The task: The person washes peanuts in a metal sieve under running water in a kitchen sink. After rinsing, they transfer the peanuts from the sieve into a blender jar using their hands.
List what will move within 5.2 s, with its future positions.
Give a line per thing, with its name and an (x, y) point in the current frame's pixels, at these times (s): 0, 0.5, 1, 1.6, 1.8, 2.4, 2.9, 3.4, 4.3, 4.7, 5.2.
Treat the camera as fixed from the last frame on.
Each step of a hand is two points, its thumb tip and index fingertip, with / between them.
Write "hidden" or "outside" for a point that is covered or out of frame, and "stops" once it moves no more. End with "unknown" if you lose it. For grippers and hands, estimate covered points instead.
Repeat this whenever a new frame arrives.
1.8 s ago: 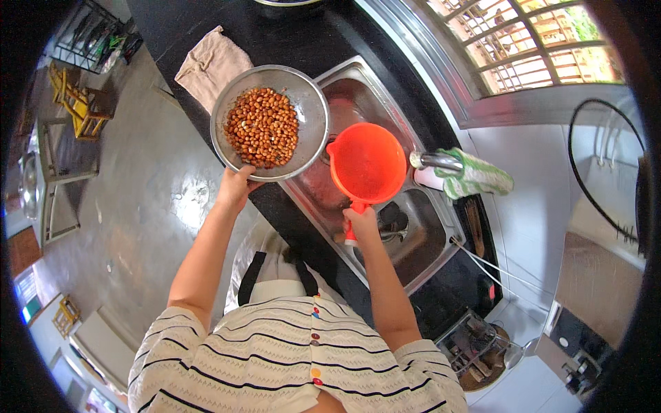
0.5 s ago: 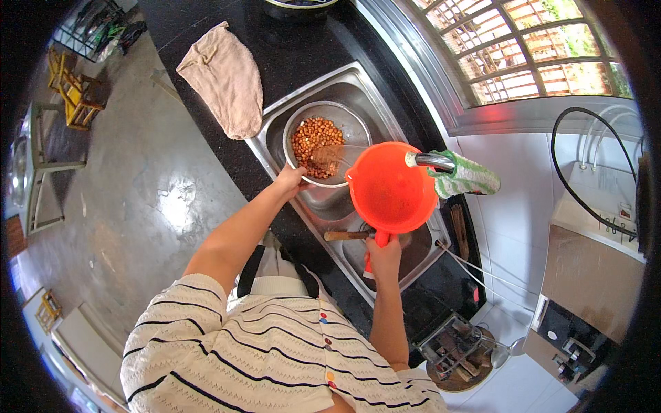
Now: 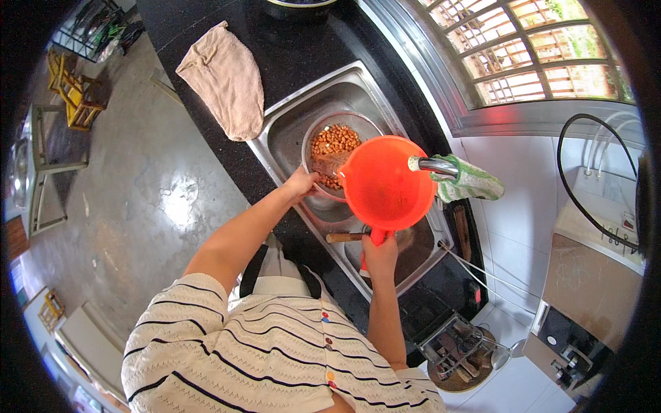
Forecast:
metal sieve with peanuts: (343, 155) (336, 165) (329, 135) (336, 144) (339, 157) (345, 169) (324, 159) (313, 133) (339, 132) (350, 157) (344, 159)
orange plastic water ladle: (388, 184) (399, 172) (391, 186) (401, 176) (398, 176) (385, 150) (392, 141) (393, 155) (401, 145) (390, 141) (401, 140)
left hand: (319, 176)/(320, 167) (312, 186)/(310, 170) (305, 166)/(297, 147) (314, 170)/(311, 156) (316, 174)/(313, 160) (318, 182)/(321, 165) (298, 177)/(298, 155) (287, 159)/(280, 136) (315, 158)/(315, 149) (320, 171)/(323, 164) (314, 172)/(318, 163)
right hand: (366, 236)/(376, 229) (374, 222)/(383, 217) (369, 236)/(380, 230) (377, 228)/(389, 221) (377, 225)/(388, 219) (368, 205)/(382, 199) (374, 194)/(388, 188) (379, 207)/(393, 201) (384, 203)/(397, 197) (375, 195)/(391, 189) (382, 190)/(398, 186)

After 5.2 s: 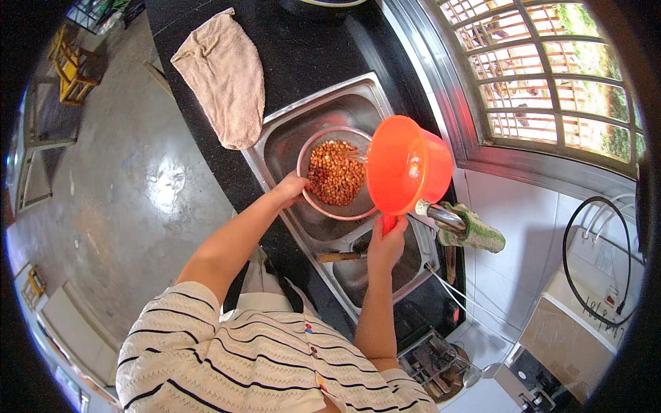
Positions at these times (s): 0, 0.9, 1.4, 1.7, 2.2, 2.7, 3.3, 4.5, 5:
metal sieve with peanuts: (342, 173) (328, 164) (307, 162) (331, 177) (341, 180) (348, 195) (349, 202) (349, 158) (320, 173)
orange plastic water ladle: (407, 167) (421, 162) (392, 179) (394, 200) (392, 199) (396, 196) (398, 194) (376, 201) (339, 230)
left hand: (310, 184)/(314, 174) (297, 182)/(296, 165) (274, 190)/(276, 175) (288, 204)/(293, 192) (296, 207)/(301, 198) (303, 219)/(309, 209) (305, 225)/(309, 216) (310, 189)/(314, 177) (283, 203)/(286, 189)
right hand: (380, 217)/(396, 214) (391, 214)/(407, 210) (379, 231)/(389, 224) (398, 246)/(407, 230) (392, 243)/(401, 228) (385, 236)/(396, 217) (385, 233)/(395, 218) (360, 239)/(362, 234) (330, 226)/(330, 224)

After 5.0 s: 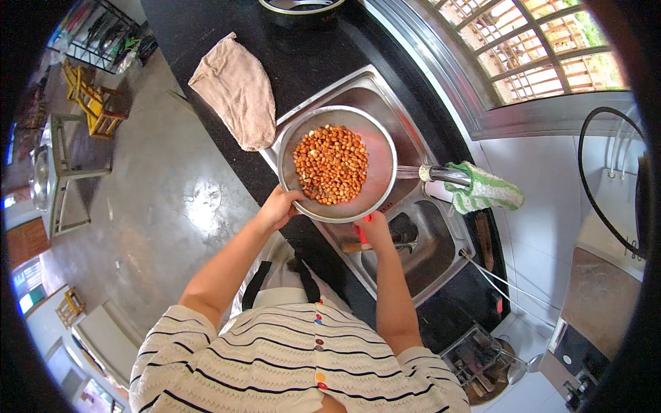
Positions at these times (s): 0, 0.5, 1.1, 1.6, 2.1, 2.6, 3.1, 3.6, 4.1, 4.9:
metal sieve with peanuts: (337, 164) (374, 207) (397, 184) (400, 186) (366, 169) (393, 154) (398, 183) (342, 165) (308, 149) (343, 187)
orange plastic water ladle: (365, 221) (376, 155) (377, 245) (357, 167) (371, 235) (372, 204) (348, 173) (395, 178) (419, 172) (409, 160)
left hand: (304, 196)/(307, 184) (331, 220)/(338, 213) (355, 194)/(361, 188) (359, 200)/(368, 187) (327, 187)/(332, 179) (355, 180)/(361, 171) (358, 199)/(366, 187) (304, 189)/(310, 179) (278, 185)/(282, 172) (305, 218)/(311, 204)
right hand: (355, 217)/(356, 216) (389, 217)/(380, 211) (375, 227)/(383, 215) (380, 219)/(385, 206) (369, 223)/(374, 216) (371, 226)/(374, 222) (367, 228)/(374, 216) (371, 222)/(374, 219) (400, 218)/(413, 207) (422, 204)/(427, 189)

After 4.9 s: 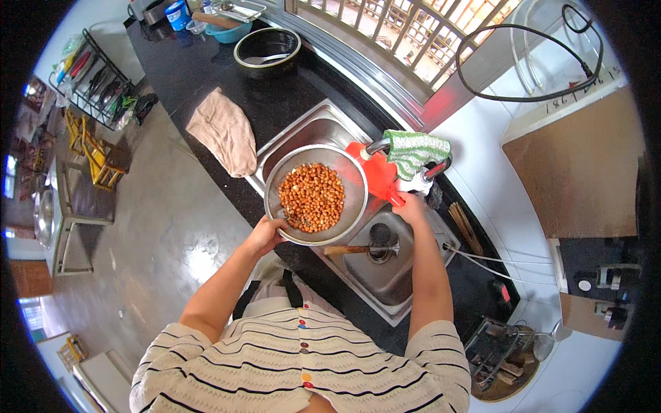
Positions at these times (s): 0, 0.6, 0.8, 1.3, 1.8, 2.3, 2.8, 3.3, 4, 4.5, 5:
metal sieve with peanuts: (316, 195) (309, 187) (304, 184) (293, 178) (272, 172) (245, 160) (259, 160) (310, 205) (327, 206) (337, 229) (364, 276)
orange plastic water ladle: (373, 170) (382, 171) (374, 173) (359, 185) (346, 153) (289, 106) (287, 97) stops
left hand: (287, 224)/(292, 214) (283, 218)/(287, 210) (280, 217)/(282, 208) (270, 213)/(273, 202) (248, 203)/(253, 195) (223, 193)/(227, 187) (229, 188)/(237, 177) (271, 221)/(282, 206) (298, 234)/(304, 219) (297, 214)/(307, 207) (326, 264)/(340, 259)
right hand: (395, 209)/(397, 195) (405, 207)/(409, 195) (398, 210)/(400, 195) (380, 224)/(384, 209) (355, 203)/(360, 192) (304, 142)/(310, 139) (309, 157)/(311, 159) (342, 234)/(342, 229) (337, 245)/(349, 236) (327, 266)/(328, 261) (336, 305)/(341, 298)

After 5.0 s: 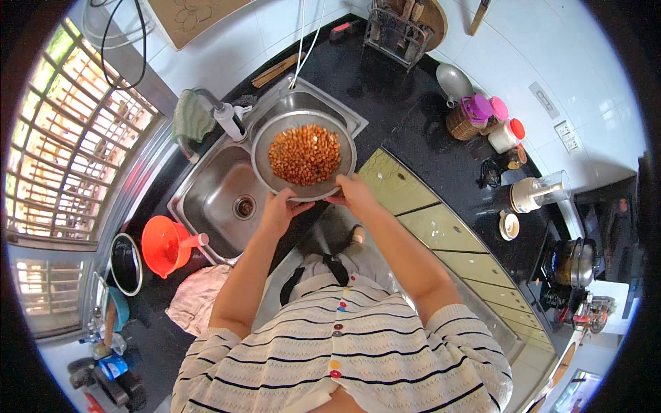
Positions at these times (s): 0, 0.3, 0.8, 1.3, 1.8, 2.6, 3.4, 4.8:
metal sieve with peanuts: (304, 155) (303, 159) (303, 163) (336, 168) (406, 146) (399, 101) (349, 65) (403, 81)
orange plastic water ladle: (166, 245) (166, 245) (166, 245) (175, 222) (344, 98) (348, 33) outside outside
left hand: (293, 191)/(291, 180) (295, 190)/(297, 186) (208, 230)/(223, 235) (205, 236)/(206, 234) (332, 131)/(332, 133) (334, 64)/(331, 69) (321, 68)/(317, 72) (367, 66)/(369, 68)
right hand: (337, 178)/(332, 176) (334, 177)/(329, 177) (342, 181)/(337, 183) (369, 192)/(364, 191) (431, 175)/(425, 175) (425, 122)/(420, 125) outside (436, 83)/(429, 88)

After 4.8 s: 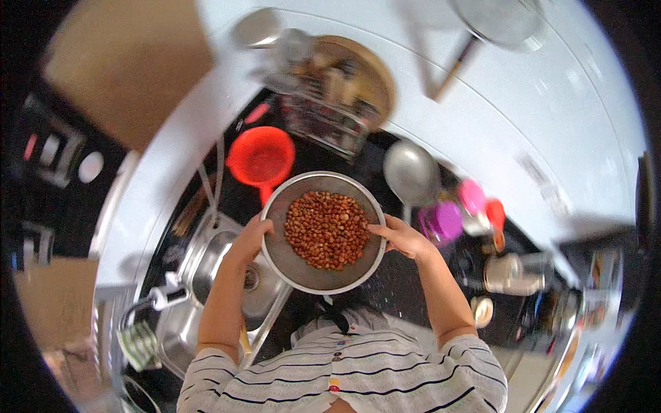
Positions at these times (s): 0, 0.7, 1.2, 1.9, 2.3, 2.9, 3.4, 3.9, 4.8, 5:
metal sieve with peanuts: (323, 232) (415, 287) (408, 270) (447, 274) (439, 273) (496, 247) (504, 233) (498, 240) stops
orange plastic water ladle: (260, 156) (263, 163) (272, 155) (220, 242) stops
white blender with clear jar: (516, 274) (516, 274) (516, 274) (516, 274) (477, 263) (488, 295) (498, 338) stops
left hand: (271, 228)/(278, 220) (270, 199)/(254, 185) (280, 188)/(263, 174) (419, 329)/(423, 310) (408, 325)/(414, 294) (457, 290)/(467, 270) (471, 260)/(476, 239) (477, 284)/(474, 257) (463, 281)/(466, 247) (461, 279)/(463, 245)
right hand: (370, 225)/(367, 218) (443, 317)/(441, 302) (435, 306)/(433, 292) (432, 329)/(450, 311) (459, 291)/(461, 279) (453, 293)/(455, 285) (531, 271)/(532, 255) (522, 270)/(525, 253) (510, 255)/(509, 237) (515, 254)/(511, 240)

